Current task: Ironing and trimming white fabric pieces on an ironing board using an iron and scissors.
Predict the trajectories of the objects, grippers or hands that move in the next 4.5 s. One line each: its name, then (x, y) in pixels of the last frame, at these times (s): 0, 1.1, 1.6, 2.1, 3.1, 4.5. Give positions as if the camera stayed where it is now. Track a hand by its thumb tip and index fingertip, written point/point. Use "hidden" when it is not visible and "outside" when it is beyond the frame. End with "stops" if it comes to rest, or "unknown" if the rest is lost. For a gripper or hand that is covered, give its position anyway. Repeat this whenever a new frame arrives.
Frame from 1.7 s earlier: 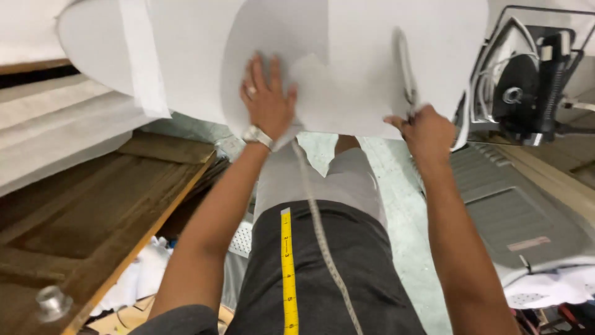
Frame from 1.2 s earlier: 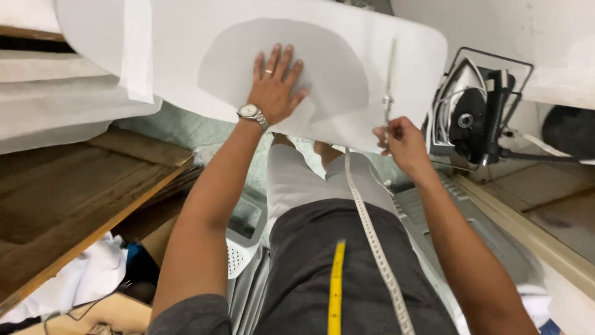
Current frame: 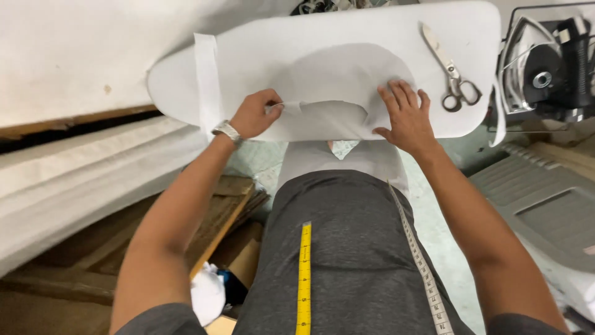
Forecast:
black and silver steam iron: (549, 73) (549, 73) (565, 82) (423, 110) (360, 71) (364, 64)
curved white fabric piece: (339, 82) (323, 94) stops
left hand: (282, 107)/(281, 104) (335, 124)/(327, 101) (346, 123)/(336, 97) (343, 51)/(347, 28) (333, 123)/(335, 109) (343, 108)/(331, 86)
right hand: (377, 130)/(379, 88) (581, 47)/outside (587, 40)/(587, 67) (412, 99)/(433, 101) (338, 60)/(364, 66) (335, 44)/(367, 55)

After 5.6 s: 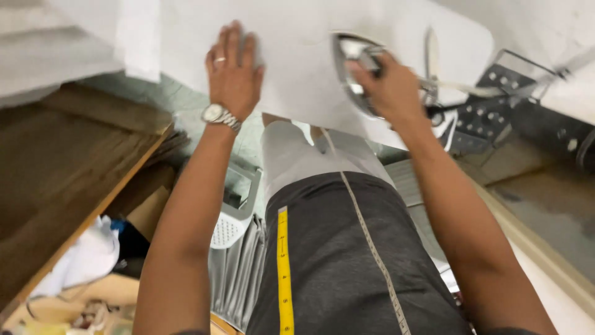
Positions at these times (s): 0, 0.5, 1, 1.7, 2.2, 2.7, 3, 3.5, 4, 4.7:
black and silver steam iron: (369, 74) (343, 72) (333, 69) (263, 10) outside outside (245, 20) outside outside (232, 43)
left hand: (262, 66)/(251, 33) (263, 54)/(254, 20) (280, 84)/(278, 47) (271, 91)/(255, 61) (265, 90)/(242, 59) (266, 88)/(245, 55) (269, 103)/(257, 78) (274, 105)/(262, 79) (270, 104)/(260, 85) (185, 158)/(184, 149)
right hand: (349, 63)/(368, 60) (310, 69)/(341, 73) (308, 67)/(335, 71) outside/(270, 2) (189, 5)/outside outside (210, 35)/(247, 15) outside outside (178, 27)/(222, 28)

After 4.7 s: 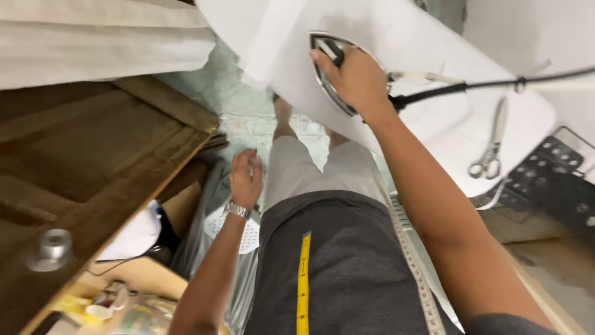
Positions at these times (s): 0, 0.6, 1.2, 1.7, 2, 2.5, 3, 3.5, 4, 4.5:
black and silver steam iron: (346, 71) (348, 96) (383, 85) (375, 62) (363, 88) (353, 88) (349, 116) (388, 83) (388, 71) (367, 69)
left hand: (258, 158)/(257, 150) (307, 38)/(329, 26) (321, 32)/(345, 17) (293, 40)/(313, 13) (281, 57)/(289, 36) (273, 56)/(279, 36) (311, 40)/(328, 25) (315, 49)/(339, 27) (298, 72)/(320, 49) (252, 145)/(260, 138)
right hand: (313, 50)/(336, 56) (314, 85)/(338, 105) (367, 58)/(382, 91) (359, 20)/(380, 22) (329, 68)/(353, 93) (318, 67)/(340, 92) (313, 106)/(329, 120) (356, 58)/(377, 83) (375, 34)/(392, 48) (329, 43)/(345, 74)

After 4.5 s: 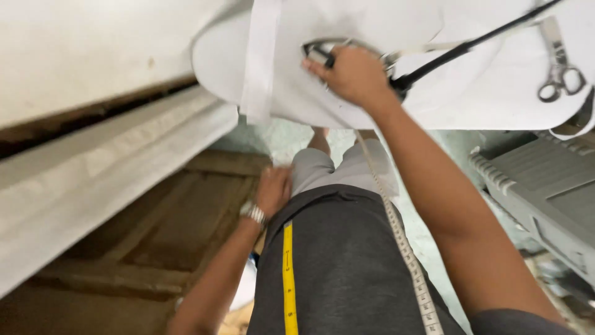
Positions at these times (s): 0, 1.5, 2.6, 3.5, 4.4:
black and silver steam iron: (348, 63) (356, 76) (354, 71) (357, 69) (363, 76)
left hand: (289, 175)/(294, 166) (252, 183)/(275, 131) (278, 190)/(303, 169) (256, 171)/(282, 155) (284, 243)/(315, 183)
right hand: (301, 63)/(331, 78) (291, 74)/(323, 82) (294, 70)/(318, 70) (294, 69)/(321, 73) (298, 71)/(329, 82)

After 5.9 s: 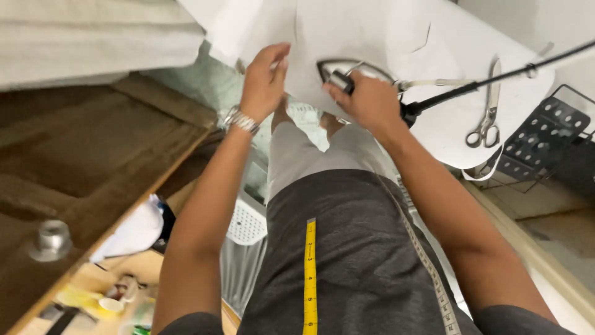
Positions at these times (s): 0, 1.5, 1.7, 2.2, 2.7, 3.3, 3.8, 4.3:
black and silver steam iron: (359, 86) (376, 94) (400, 99) (395, 77) (386, 66) (372, 86) (403, 84) (434, 70)
left hand: (283, 63)/(288, 47) (310, 59)/(327, 35) (309, 48)/(329, 19) unknown
right hand: (322, 88)/(350, 91) (330, 116)/(361, 112) (353, 112)/(384, 116) (359, 72)/(391, 87) (343, 63)/(373, 80) (327, 95)/(357, 99) (376, 73)/(390, 85) (438, 31)/(447, 51)

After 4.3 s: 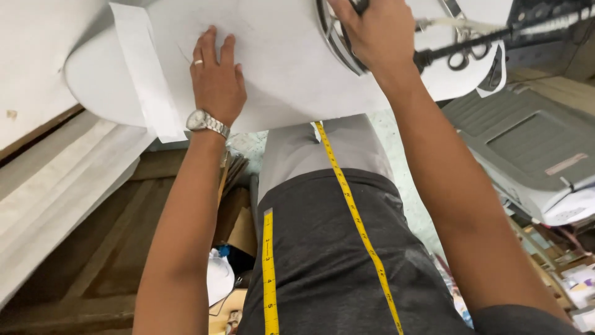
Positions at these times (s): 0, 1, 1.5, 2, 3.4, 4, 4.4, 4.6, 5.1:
black and silver steam iron: (358, 30) (371, 23) (348, 56) (350, 83) (362, 49) (332, 78) (310, 74) (274, 51) (262, 85)
left hand: (238, 65)/(233, 37) (303, 78)/(286, 49) (265, 88)/(250, 71) (259, 87)/(250, 76) (233, 77)/(219, 51) (228, 76)/(221, 45) (226, 68)/(224, 37) (209, 75)/(208, 45) (192, 76)/(189, 43)
right hand: outside outside (318, 91)/(347, 65) (327, 127)/(349, 93) (345, 20)/(375, 40) (287, 116)/(321, 102) (267, 96)/(306, 86) (225, 61)/(269, 61) (220, 106)/(260, 98)

